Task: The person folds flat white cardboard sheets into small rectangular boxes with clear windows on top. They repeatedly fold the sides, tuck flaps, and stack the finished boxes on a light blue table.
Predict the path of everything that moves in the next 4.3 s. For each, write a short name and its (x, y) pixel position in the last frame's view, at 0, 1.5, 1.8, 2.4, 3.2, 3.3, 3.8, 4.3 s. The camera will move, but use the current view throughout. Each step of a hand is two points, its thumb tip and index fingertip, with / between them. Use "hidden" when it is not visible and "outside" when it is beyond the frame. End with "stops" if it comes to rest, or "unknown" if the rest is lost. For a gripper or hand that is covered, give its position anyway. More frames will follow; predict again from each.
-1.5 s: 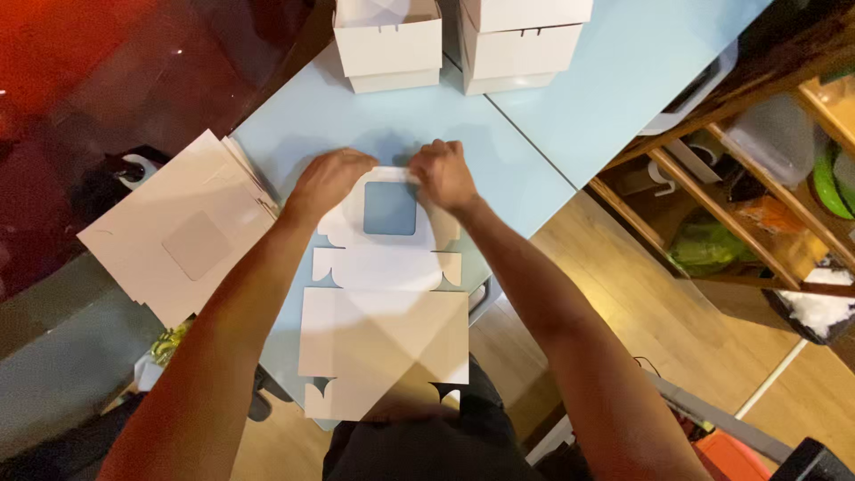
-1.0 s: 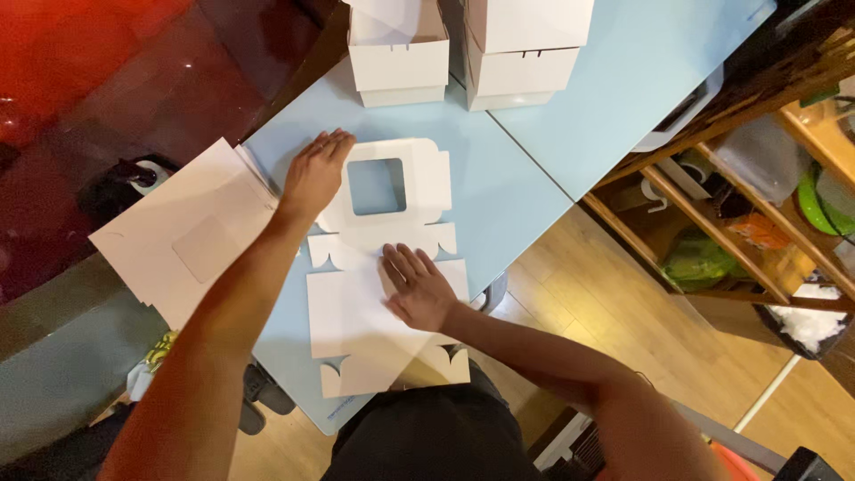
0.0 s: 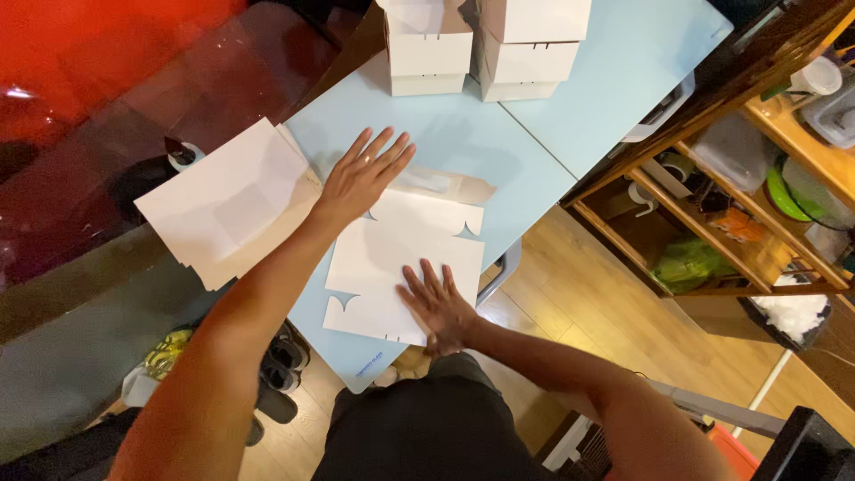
white cardboard window box: (405, 261) (411, 224) (410, 219) (413, 218) (415, 227) (416, 232) stops
left hand: (374, 168)/(406, 147) (396, 321)/(400, 295) (397, 277)/(392, 269) (365, 151)/(354, 150) (375, 220)/(337, 205) (377, 219)/(351, 211) (410, 234)/(389, 202) (380, 286)/(348, 275)
right hand: (430, 362)/(399, 285) (452, 306)/(435, 292) (443, 279)/(443, 259) (445, 149)/(461, 143) (451, 211)/(485, 193) (454, 207)/(477, 198) (419, 231)/(442, 195) (463, 282)/(491, 274)

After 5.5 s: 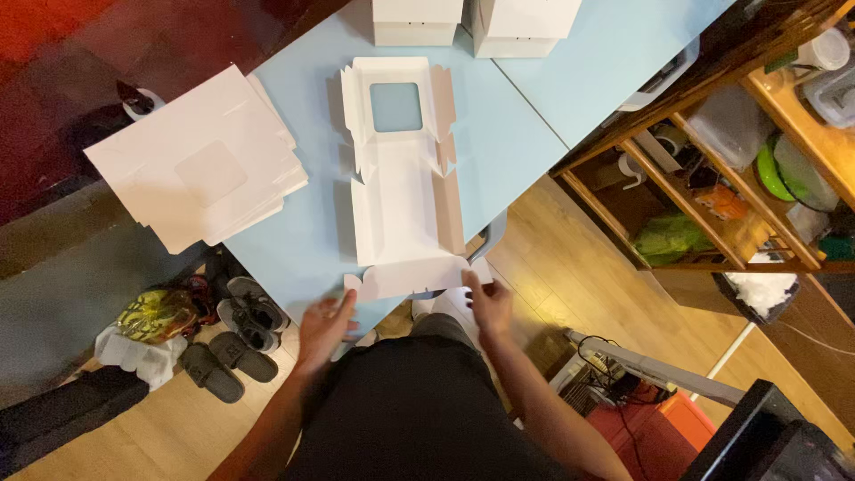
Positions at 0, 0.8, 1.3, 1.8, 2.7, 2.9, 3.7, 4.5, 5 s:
white cardboard window box: (405, 187) (382, 164) (381, 164) (380, 159) (383, 144) (381, 148) (373, 148) (372, 147) (373, 156)
left hand: (354, 297)/(355, 302) (364, 276)/(358, 245) (321, 271)/(307, 270) (438, 194)/(430, 201) (391, 223)/(378, 209) (352, 239)/(319, 232) (349, 244)/(348, 219) (413, 166)/(409, 174) (417, 172)/(414, 179)
right hand: (468, 273)/(480, 281) (420, 274)/(420, 249) (441, 262)/(446, 252) (442, 249)/(439, 241) (412, 190)/(428, 178) (324, 212)/(355, 200) (357, 215)/(359, 216) (411, 103)/(419, 111) (421, 143)/(424, 145)

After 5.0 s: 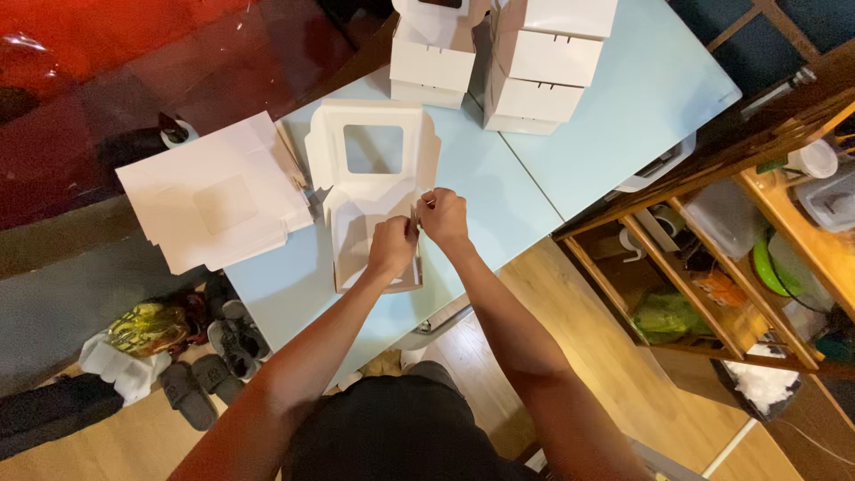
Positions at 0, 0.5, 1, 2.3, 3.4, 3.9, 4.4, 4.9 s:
white cardboard window box: (375, 207) (380, 209) (385, 229) (381, 246) (386, 280) (394, 242) outside (442, 8)
left hand: (414, 227)/(411, 233) (420, 223)/(415, 233) (403, 241)/(402, 241) (351, 231)/(349, 244) (345, 247)/(335, 279) (353, 218)/(346, 251) (402, 7)/(397, 2) (401, 25)/(399, 30)
right hand: (421, 201)/(425, 203) (423, 205)/(425, 212) (421, 232)/(439, 236) (348, 238)/(347, 237) (425, 251)/(425, 260) (429, 284)/(444, 253) outside (453, 0)/(473, 12)

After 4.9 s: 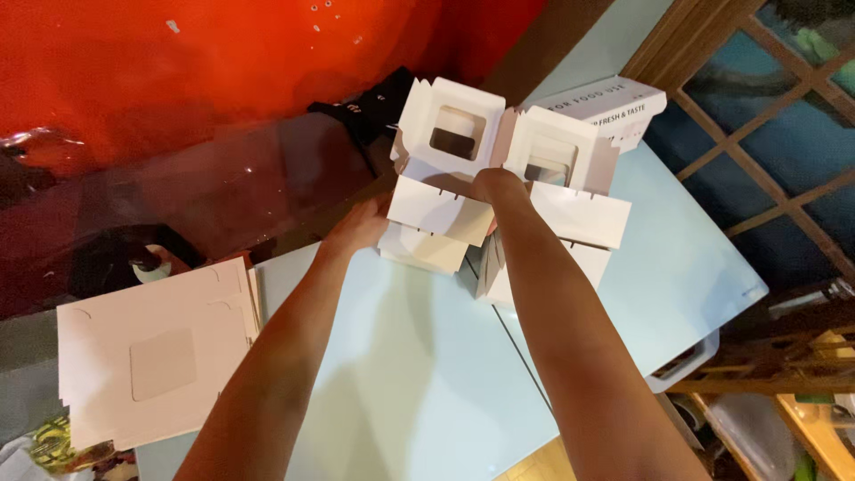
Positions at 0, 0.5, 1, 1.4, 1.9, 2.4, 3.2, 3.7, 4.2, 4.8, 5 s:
white cardboard window box: (448, 178) (444, 179) (432, 183) (431, 201) stops
white cardboard window box: (158, 351) (158, 351) (158, 351) (160, 353) (149, 377) (226, 446) outside stops
left hand: (396, 202)/(396, 199) (380, 206)/(382, 191) (211, 335)/(195, 324) (166, 438)/(84, 400) (136, 473)/(92, 438) (118, 464)/(117, 455) (371, 349)/(373, 341) (351, 347)/(358, 342) (368, 353)/(369, 343) (354, 377)/(370, 360) (361, 356)/(366, 347)
right hand: (455, 182)/(477, 189) (437, 154)/(466, 165) (370, 223)/(380, 202) (228, 382)/(249, 358) (230, 387)/(250, 372) outside/(338, 461) (415, 376)/(427, 351) (400, 383)/(398, 360) (394, 357)/(393, 351) (399, 412)/(396, 388) outside

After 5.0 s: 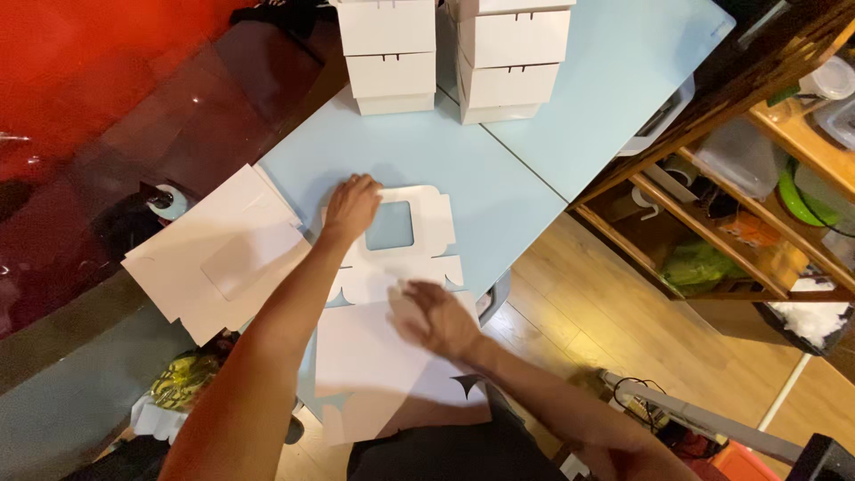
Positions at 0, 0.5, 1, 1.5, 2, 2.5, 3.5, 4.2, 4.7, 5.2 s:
white cardboard window box: (394, 307) (392, 293) (393, 312) (389, 305) (389, 280) (393, 270) (404, 279) (399, 292) (393, 269) (394, 257)
left hand: (380, 195)/(381, 189) (372, 209)/(368, 184) (336, 314)/(362, 300) (341, 210)/(356, 186) (319, 284)/(303, 265) (345, 194)/(323, 177) (365, 265)/(324, 255) (362, 298)/(347, 303) (357, 324)/(354, 295) (376, 307)/(347, 281)
right hand: (407, 327)/(408, 295) (402, 344)/(388, 269) (399, 344)/(386, 265) (422, 425)/(397, 354) (408, 346)/(398, 324) (442, 186)/(468, 182) (443, 253)/(474, 241) (463, 283)/(481, 263) (461, 313)/(463, 292) (431, 319)/(438, 284)

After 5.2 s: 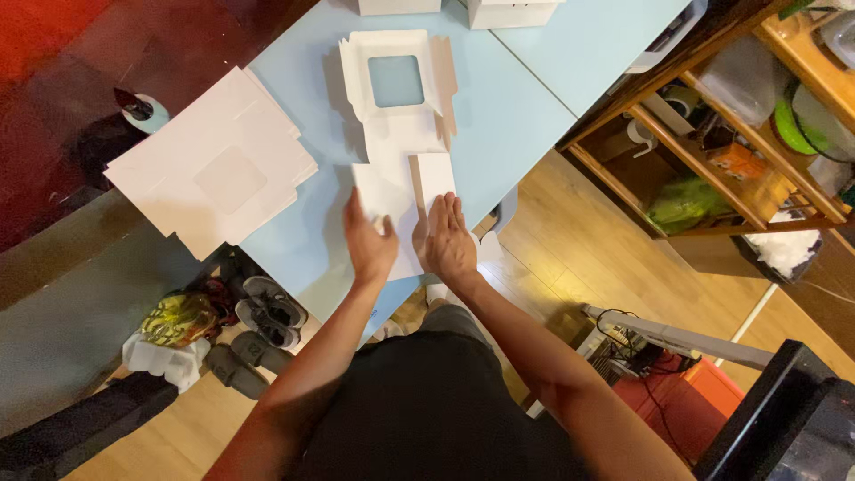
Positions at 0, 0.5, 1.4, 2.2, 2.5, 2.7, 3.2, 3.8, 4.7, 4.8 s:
white cardboard window box: (403, 163) (410, 156) (413, 158) (409, 140) (407, 140) (409, 138) (407, 136) (413, 126) (409, 123) (406, 122)
left hand: (384, 217)/(354, 191) (376, 220)/(366, 190) (366, 244)/(323, 233) (404, 251)/(386, 218) (340, 252)/(310, 231) (392, 212)/(374, 189) (456, 183)/(449, 190) (459, 180)/(454, 194) (374, 219)/(375, 206) (377, 216)/(377, 200)
right hand: (437, 234)/(445, 198) (446, 232)/(449, 198) (467, 243)/(519, 215) (443, 252)/(438, 226) (461, 244)/(469, 231) (464, 240)/(465, 229) (467, 219)/(465, 213) (463, 175)/(464, 196) (381, 186)/(379, 188) (381, 188)/(378, 192)

